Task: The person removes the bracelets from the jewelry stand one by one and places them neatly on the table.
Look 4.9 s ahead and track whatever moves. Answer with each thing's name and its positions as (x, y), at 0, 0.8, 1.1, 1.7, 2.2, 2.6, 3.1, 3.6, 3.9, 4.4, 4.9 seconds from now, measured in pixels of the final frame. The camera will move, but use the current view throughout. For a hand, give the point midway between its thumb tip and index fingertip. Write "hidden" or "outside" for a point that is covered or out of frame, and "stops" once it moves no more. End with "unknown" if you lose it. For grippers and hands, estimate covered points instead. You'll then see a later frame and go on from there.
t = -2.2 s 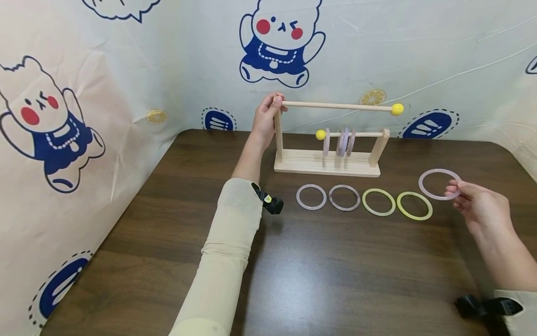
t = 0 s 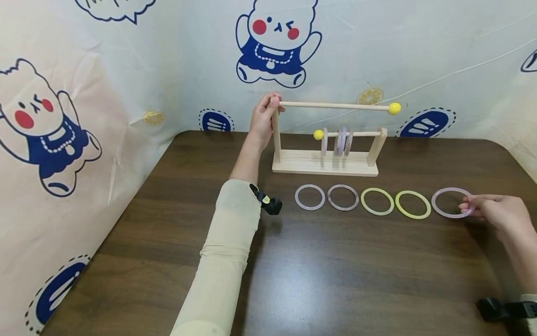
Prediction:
right hand: (455, 201) (468, 212) (468, 212) (467, 213) (467, 208) (452, 193) (426, 178) (404, 169) (389, 162) (369, 148) (336, 138)

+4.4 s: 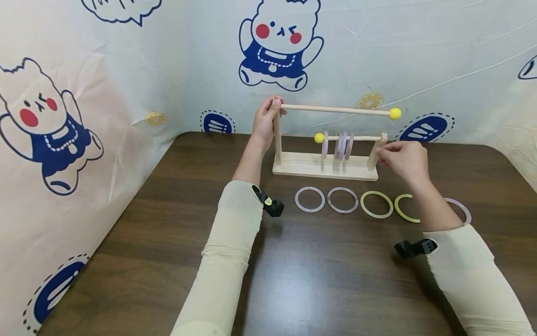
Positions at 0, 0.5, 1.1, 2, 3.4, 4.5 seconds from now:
pale purple bracelet: (325, 145) (325, 145) (325, 145) (326, 143) (321, 141) (313, 143)
right hand: (369, 151) (337, 141) (320, 145) (320, 143) (323, 139) (319, 144)

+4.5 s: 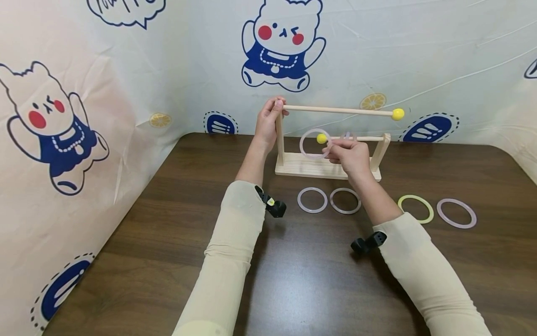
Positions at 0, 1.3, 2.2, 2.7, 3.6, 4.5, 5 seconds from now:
pale purple bracelet: (315, 144) (309, 159) (305, 178) (305, 192) (307, 216) (308, 236) (305, 239)
right hand: (321, 144) (315, 157) (310, 171) (307, 184) (307, 204) (307, 222) (306, 226)

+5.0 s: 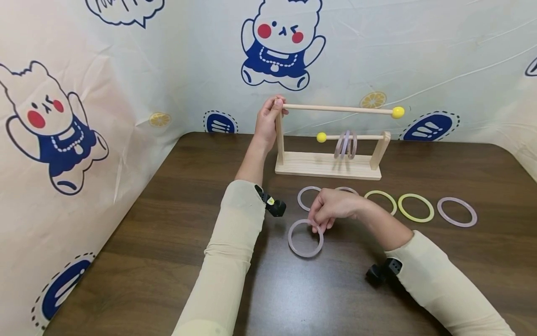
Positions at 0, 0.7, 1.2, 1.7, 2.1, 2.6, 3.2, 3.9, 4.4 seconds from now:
right hand: (306, 225) (309, 221) (311, 219) (312, 219) (311, 212) (315, 203) (317, 181) (330, 161) (331, 153)

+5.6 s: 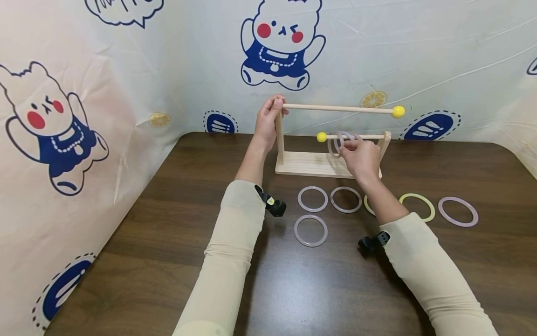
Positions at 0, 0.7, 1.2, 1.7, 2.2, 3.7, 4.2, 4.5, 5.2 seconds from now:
translucent mauve bracelet: (336, 144) (333, 143) (330, 141) (325, 140) (325, 141) (325, 146) (326, 150) (328, 155) (328, 170)
right hand: (335, 145) (334, 142) (331, 141) (330, 140) (330, 142) (331, 148) (331, 151) (332, 154) (332, 165)

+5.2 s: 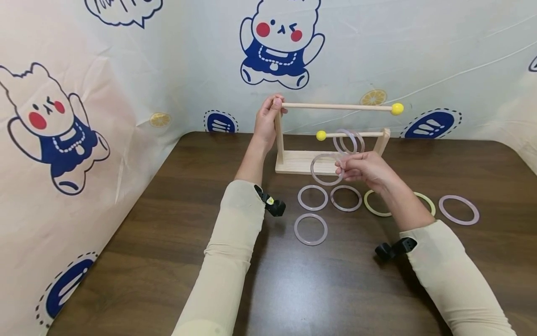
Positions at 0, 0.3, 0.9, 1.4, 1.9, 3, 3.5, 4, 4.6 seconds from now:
translucent mauve bracelet: (327, 169) (328, 169) (331, 174) (336, 180) (342, 191) (348, 215) (349, 224) (348, 230) (350, 231)
right hand: (331, 164) (332, 165) (334, 168) (338, 172) (342, 183) (345, 203) (348, 210) (347, 218) (349, 220)

